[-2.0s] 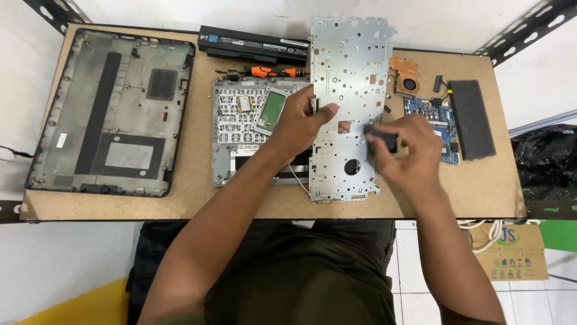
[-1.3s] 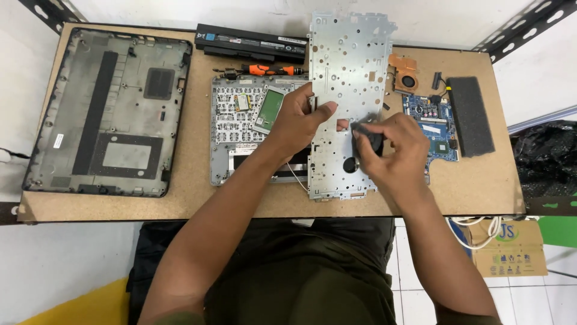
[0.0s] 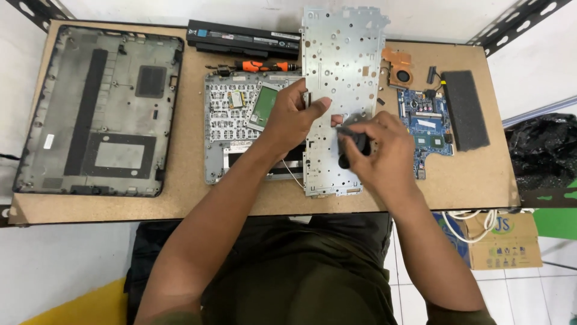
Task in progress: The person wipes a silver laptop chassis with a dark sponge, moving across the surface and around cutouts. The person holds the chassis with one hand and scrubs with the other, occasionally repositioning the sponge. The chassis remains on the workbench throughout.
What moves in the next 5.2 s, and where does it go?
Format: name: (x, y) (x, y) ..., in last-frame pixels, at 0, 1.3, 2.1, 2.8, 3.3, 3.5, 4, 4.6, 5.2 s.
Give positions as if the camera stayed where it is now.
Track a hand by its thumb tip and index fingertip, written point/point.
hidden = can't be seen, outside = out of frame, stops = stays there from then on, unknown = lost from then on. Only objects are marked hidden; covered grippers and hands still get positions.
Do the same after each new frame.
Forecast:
small dark sponge: (353, 141) (327, 133) (327, 159) (352, 187) (368, 177) (368, 172) (370, 160) (339, 174) (335, 167)
left hand: (320, 106)/(323, 97) (331, 101)/(334, 89) (329, 104)/(333, 90) (330, 102)/(334, 89) (329, 101)/(334, 88) (331, 102)/(336, 88) (331, 103)/(336, 89) (330, 104)/(335, 91) (325, 106)/(328, 94)
right hand: (347, 136)/(346, 131) (325, 141)/(318, 131) (325, 164)/(321, 154) (353, 195)/(348, 190) (363, 184)/(363, 175) (365, 179)/(364, 170) (365, 163)/(366, 160) (333, 177)/(331, 171) (336, 172)/(328, 170)

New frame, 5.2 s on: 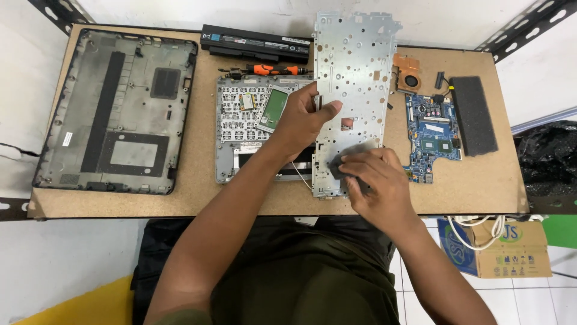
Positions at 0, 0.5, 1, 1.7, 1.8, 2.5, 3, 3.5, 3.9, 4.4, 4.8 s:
small dark sponge: (343, 168) (337, 157) (342, 155) (346, 148) (336, 165) (338, 152) (345, 138) (348, 95) (331, 116) (358, 100) (364, 78)
left hand: (334, 108)/(337, 97) (342, 105)/(345, 92) (339, 106)/(342, 93) (332, 105)/(336, 94) (332, 95)/(336, 89) (310, 61)/(329, 83) (305, 72)/(321, 71) (336, 86)/(348, 79) (326, 82)/(343, 92) (337, 96)/(341, 83) (339, 106)/(339, 98)
right hand: (344, 173)/(336, 171) (341, 164)/(335, 160) (344, 162)/(337, 157) (347, 156)/(337, 148) (332, 168)/(323, 160) (337, 155)/(326, 147) (340, 140)/(332, 125) (338, 97)/(335, 78) (323, 129)/(322, 78) (347, 106)/(359, 84) (361, 76)/(384, 69)

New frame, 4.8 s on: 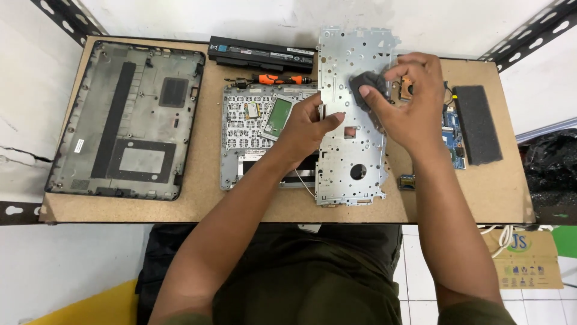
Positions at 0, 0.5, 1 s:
right hand: (365, 87)/(388, 81) (374, 77)/(395, 92) (379, 78)/(392, 92)

